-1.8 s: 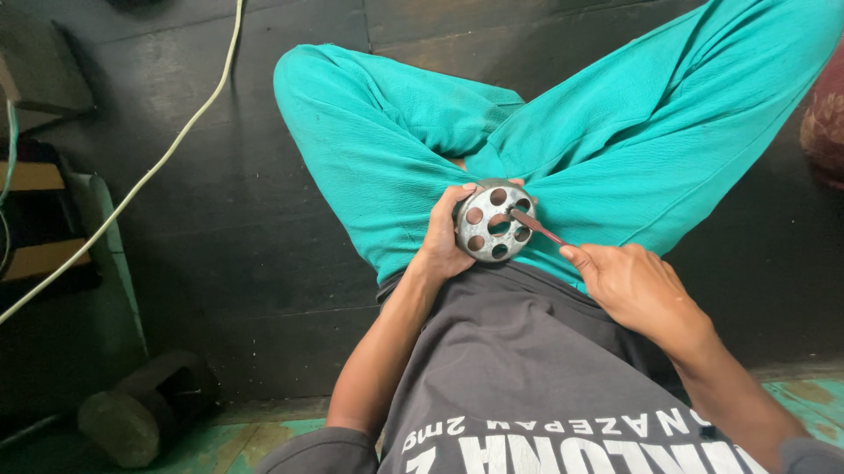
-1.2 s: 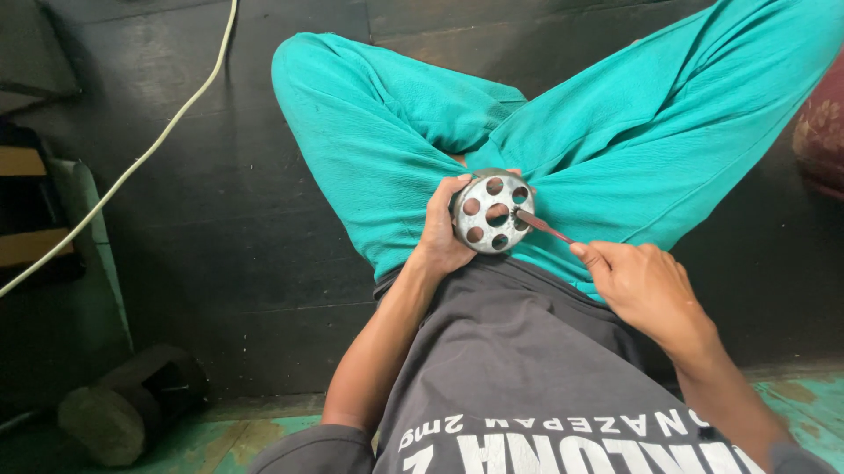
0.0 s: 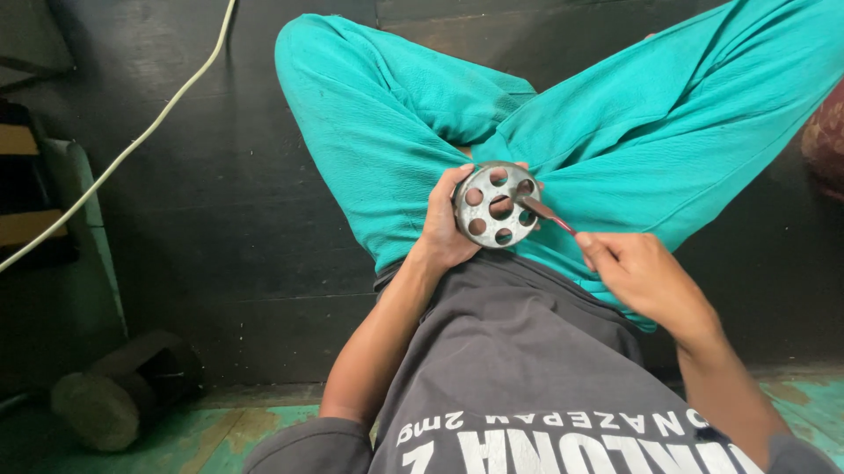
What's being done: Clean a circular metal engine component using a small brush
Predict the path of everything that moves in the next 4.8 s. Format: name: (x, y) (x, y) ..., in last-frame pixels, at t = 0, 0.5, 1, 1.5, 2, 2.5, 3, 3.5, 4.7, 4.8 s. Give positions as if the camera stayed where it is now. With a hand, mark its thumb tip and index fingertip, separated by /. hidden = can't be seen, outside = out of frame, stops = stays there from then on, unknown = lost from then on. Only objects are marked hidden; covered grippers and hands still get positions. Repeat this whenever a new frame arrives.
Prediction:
small red-handled brush: (553, 219) (565, 223) (559, 222) (559, 200) (570, 193) (546, 198) (547, 208) (550, 201) (542, 218) (543, 218)
left hand: (468, 166)/(525, 166) (475, 168)/(524, 171) (469, 167)/(520, 166) (472, 154)/(507, 164) (477, 146)/(518, 153) (472, 157)/(500, 172) (477, 150)/(515, 160) (475, 161)/(508, 168) (479, 155)/(516, 166) (472, 173)/(524, 173)
right hand: (585, 241)/(602, 277) (596, 247)/(601, 260) (588, 246)/(594, 257) (582, 220)/(592, 261) (591, 216)/(600, 263) (569, 214)/(578, 258) (572, 224)/(593, 269) (570, 220)/(593, 267) (566, 230)/(590, 275) (568, 232)/(594, 276)

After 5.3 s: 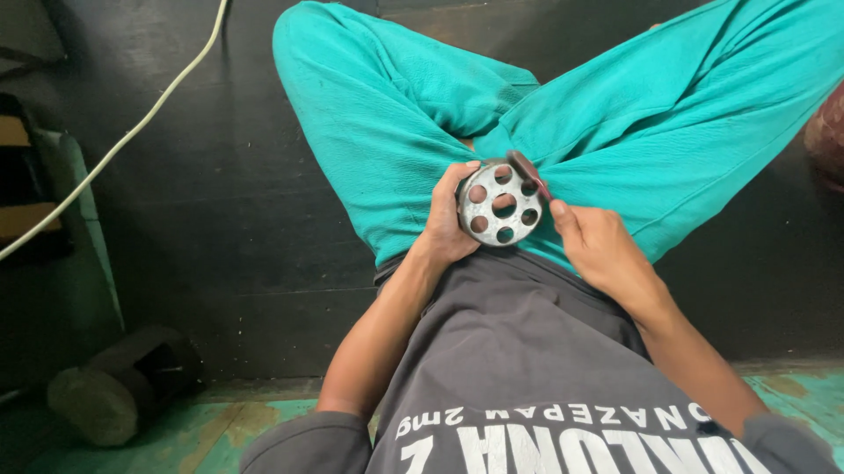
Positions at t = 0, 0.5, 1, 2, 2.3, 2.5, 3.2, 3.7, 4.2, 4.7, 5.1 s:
round metal engine part with holes: (501, 203) (496, 202) (496, 205) (495, 203) (497, 198) (497, 201) (490, 199) (478, 190) (479, 188) (486, 190) (487, 189)
small red-handled brush: (539, 184) (551, 227) (510, 200) (518, 204) (507, 222) (514, 220) (530, 247) (540, 232) (541, 226) (540, 224) (551, 222)
left hand: (475, 156)/(511, 158) (468, 163)/(525, 161) (471, 163)/(527, 163) (472, 147)/(526, 148) (474, 142)/(527, 142) (475, 149)/(528, 147) (459, 149)/(519, 146) (441, 145)/(495, 138) (436, 143)/(479, 147) (445, 157)/(502, 147) (446, 156)/(503, 146)
right hand: (558, 203)/(573, 247) (585, 253)/(582, 263) (533, 214)/(550, 241) (546, 222)/(562, 249) (536, 241)/(541, 260) (547, 240)/(536, 247) (559, 258)/(560, 279) (564, 249)/(583, 284) (567, 240)/(584, 280) (567, 245)/(564, 258) (580, 240)/(589, 262)

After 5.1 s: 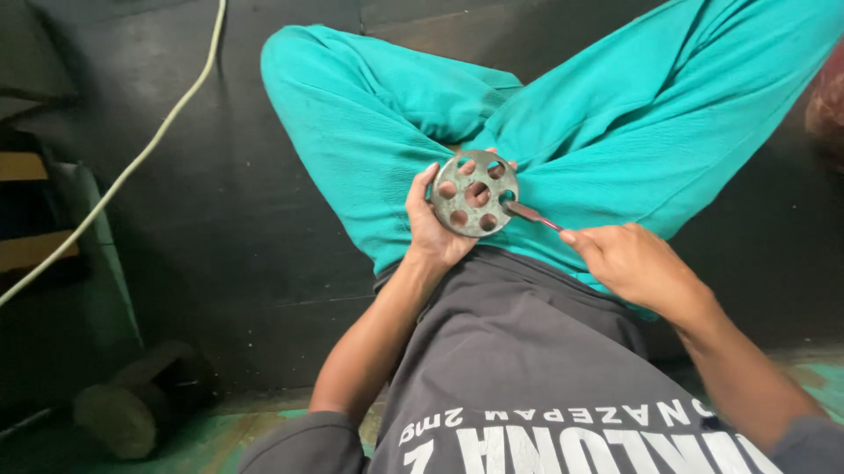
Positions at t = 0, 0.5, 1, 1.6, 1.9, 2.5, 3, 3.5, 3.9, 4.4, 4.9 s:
round metal engine part with holes: (475, 194) (473, 193) (475, 196) (478, 195) (469, 193) (472, 194) (470, 194) (477, 202) (484, 205) (480, 212) (482, 212)
small red-handled brush: (543, 221) (540, 221) (539, 219) (530, 226) (539, 233) (521, 244) (534, 226) (569, 202) (542, 208) (567, 211) (553, 216)
left hand: (432, 164)/(488, 150) (432, 162)/(487, 148) (434, 162)/(492, 151) (434, 156)/(497, 150) (432, 143)/(472, 150) (435, 148)/(480, 146) (430, 161)/(487, 148) (444, 161)/(504, 159) (454, 167)/(512, 165) (452, 169)/(513, 171) (456, 171)/(515, 173)
right hand: (573, 238)/(584, 259) (568, 234)/(594, 260) (569, 231)/(600, 262) (564, 237)/(588, 263) (569, 251)/(562, 268) (550, 255)/(556, 281) (566, 239)/(576, 253) (604, 209)/(642, 235) (577, 212)/(605, 230) (603, 216)/(622, 236) (587, 223)/(604, 239)

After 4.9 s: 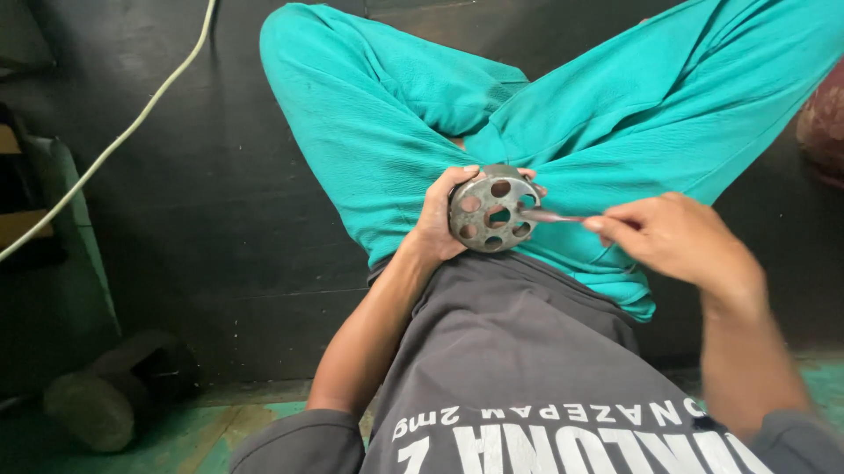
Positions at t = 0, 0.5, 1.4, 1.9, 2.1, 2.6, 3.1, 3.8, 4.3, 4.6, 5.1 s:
round metal engine part with holes: (494, 209) (490, 205) (493, 194) (497, 192) (496, 193) (497, 193) (494, 194) (505, 186) (512, 194) (513, 196) (494, 200)
small red-handled brush: (563, 219) (528, 214) (540, 194) (526, 211) (545, 185) (521, 211) (534, 188) (528, 190) (528, 198) (528, 201) (519, 221)
left hand: (472, 166)/(530, 172) (462, 157)/(524, 158) (474, 132)/(513, 143) (472, 134)/(504, 147) (476, 131)/(510, 144) (472, 138)/(517, 139) (468, 141)/(520, 140) (466, 148)/(505, 151) (479, 166)/(522, 153) (479, 161)/(526, 151) (452, 166)/(510, 157)
right hand: (597, 227)/(612, 244) (559, 230)/(571, 254) (566, 216)/(562, 233) (551, 227)/(549, 247) (573, 208)/(567, 226) (553, 227)/(551, 250) (565, 211)/(558, 237) (553, 209)/(559, 235) (550, 216)/(551, 242) (551, 219)/(553, 241) (555, 246)/(554, 251)

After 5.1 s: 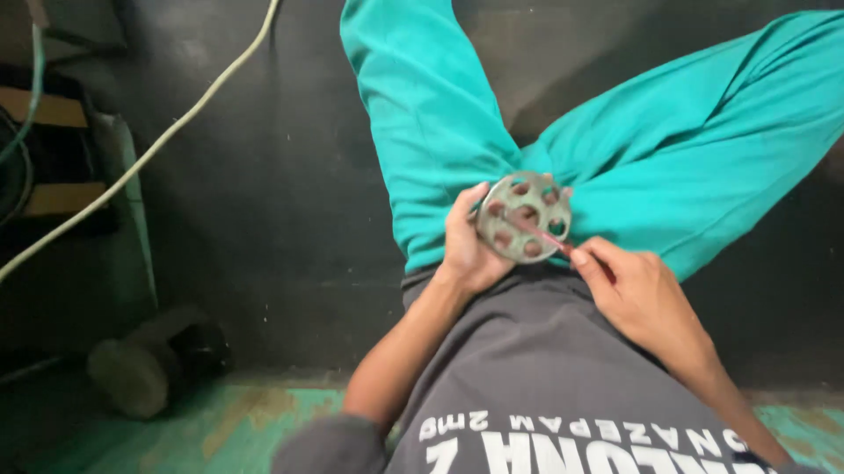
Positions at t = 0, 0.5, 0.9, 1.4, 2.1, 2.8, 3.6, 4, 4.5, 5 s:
small red-handled brush: (546, 238) (555, 228) (551, 212) (558, 198) (549, 223) (553, 214) (559, 222) (541, 235) (541, 233) (543, 225)
left hand: (485, 184)/(540, 178) (485, 174)/(525, 184) (486, 169)/(530, 177) (494, 171)/(529, 184) (493, 166)/(526, 183) (481, 168)/(514, 185) (488, 167)/(521, 184) (499, 167)/(529, 185) (493, 172)/(514, 193) (498, 171)/(531, 187)
right hand: (581, 263)/(580, 268) (586, 260)/(565, 235) (580, 244)/(560, 224) (583, 229)/(563, 210) (576, 257)/(566, 237) (576, 245)/(565, 232) (579, 252)/(568, 235) (567, 263)/(555, 251) (565, 263)/(553, 246) (570, 258)/(558, 243)

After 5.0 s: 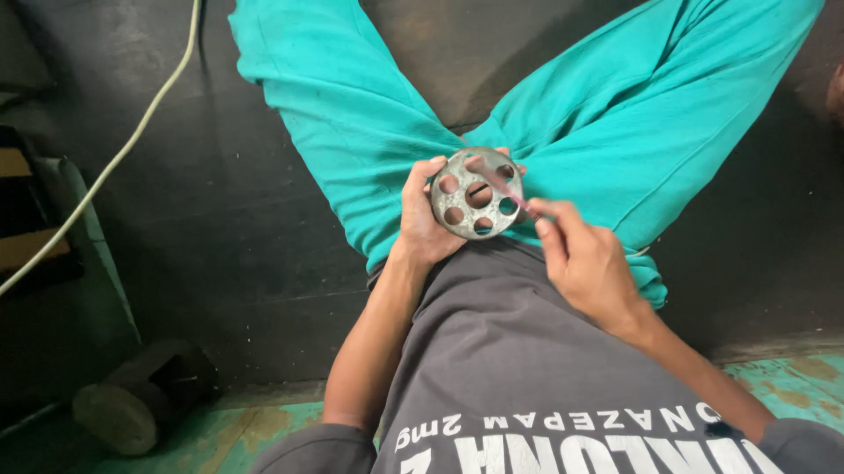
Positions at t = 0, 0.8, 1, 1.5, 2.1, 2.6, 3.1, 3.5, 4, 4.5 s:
small red-handled brush: (512, 195) (520, 187) (520, 186) (525, 182) (520, 187) (518, 187) (527, 178) (519, 191) (525, 184) (513, 198)
left hand: (451, 144)/(488, 158) (452, 143)/(470, 168) (453, 141)/(470, 170) (438, 159)/(491, 151) (441, 156)/(505, 146) (440, 156)/(504, 146) (450, 147)/(468, 170) (444, 158)/(507, 146) (444, 157)/(508, 149) (454, 134)/(468, 170)
right hand: (543, 227)/(530, 212) (544, 214)/(534, 197) (544, 214)/(534, 197) (549, 210)/(538, 190) (547, 216)/(534, 195) (547, 217)/(535, 199) (553, 210)/(541, 192) (547, 220)/(535, 201) (553, 215)/(540, 197) (544, 226)/(531, 210)

